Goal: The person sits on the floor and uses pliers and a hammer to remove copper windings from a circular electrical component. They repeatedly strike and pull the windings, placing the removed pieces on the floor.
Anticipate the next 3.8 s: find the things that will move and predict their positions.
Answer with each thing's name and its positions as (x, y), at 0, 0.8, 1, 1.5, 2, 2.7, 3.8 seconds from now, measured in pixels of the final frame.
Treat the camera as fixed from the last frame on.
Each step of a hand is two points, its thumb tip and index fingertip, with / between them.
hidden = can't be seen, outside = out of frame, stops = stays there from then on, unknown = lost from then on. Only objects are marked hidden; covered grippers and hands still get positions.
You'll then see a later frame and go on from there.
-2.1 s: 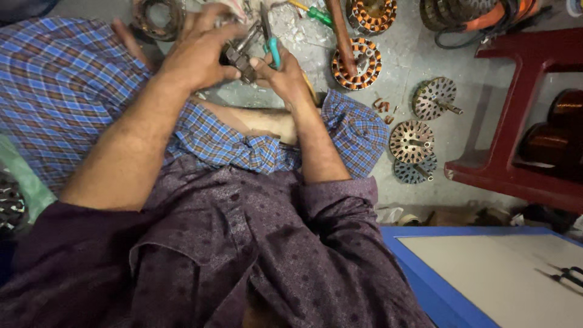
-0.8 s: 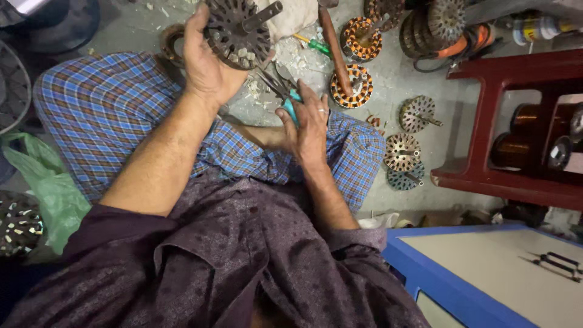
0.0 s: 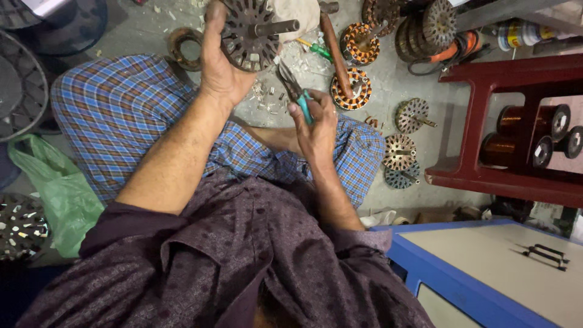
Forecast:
dark slotted metal stator with shaft: (248, 32) (255, 36) (256, 38) (254, 37) (256, 38) (255, 41) (259, 44)
teal-handled long-nose pliers: (298, 93) (288, 99) (288, 101) (306, 100) (289, 102) (306, 103) (286, 105)
left hand: (219, 13)/outside (234, 20)/(241, 4) (238, 20)/(243, 2) (235, 15)/outside (239, 17)/outside (241, 21)/(249, 3) (241, 21)/(254, 7)
right hand: (290, 105)/(300, 102) (279, 113)/(294, 110) (279, 115)/(296, 114) (299, 112)/(310, 110) (278, 115)/(294, 113) (297, 114)/(310, 116) (281, 115)/(292, 120)

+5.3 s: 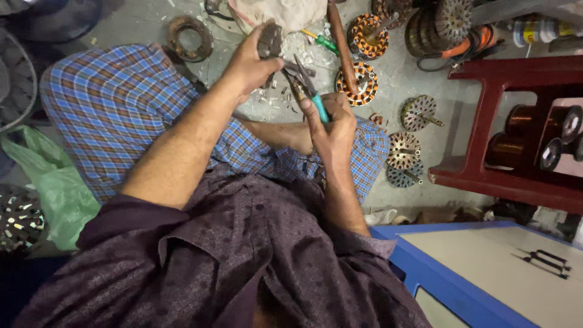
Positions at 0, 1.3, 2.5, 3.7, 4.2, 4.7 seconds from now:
dark slotted metal stator with shaft: (269, 51) (272, 64) stops
teal-handled long-nose pliers: (314, 93) (298, 86) (298, 86) (304, 85) stops
left hand: (281, 59)/(271, 24) (277, 63)/(277, 48) (277, 63)/(274, 47) (276, 60)/(274, 40) (278, 64)/(277, 37) (279, 62)/(276, 43)
right hand: (302, 102)/(314, 109) (291, 96)/(305, 98) (291, 95)/(304, 99) (299, 93)/(309, 95) stops

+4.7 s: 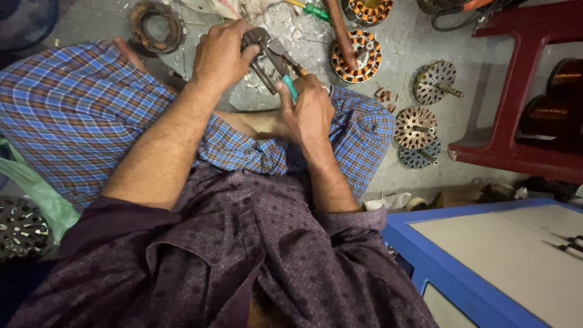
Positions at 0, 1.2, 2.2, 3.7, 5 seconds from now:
teal-handled long-nose pliers: (284, 74) (289, 75) (274, 74) (297, 73) (296, 71)
left hand: (257, 51)/(251, 28) (252, 45)/(243, 24) (252, 47)/(247, 24) (249, 42)/(236, 19) (248, 41)/(238, 23)

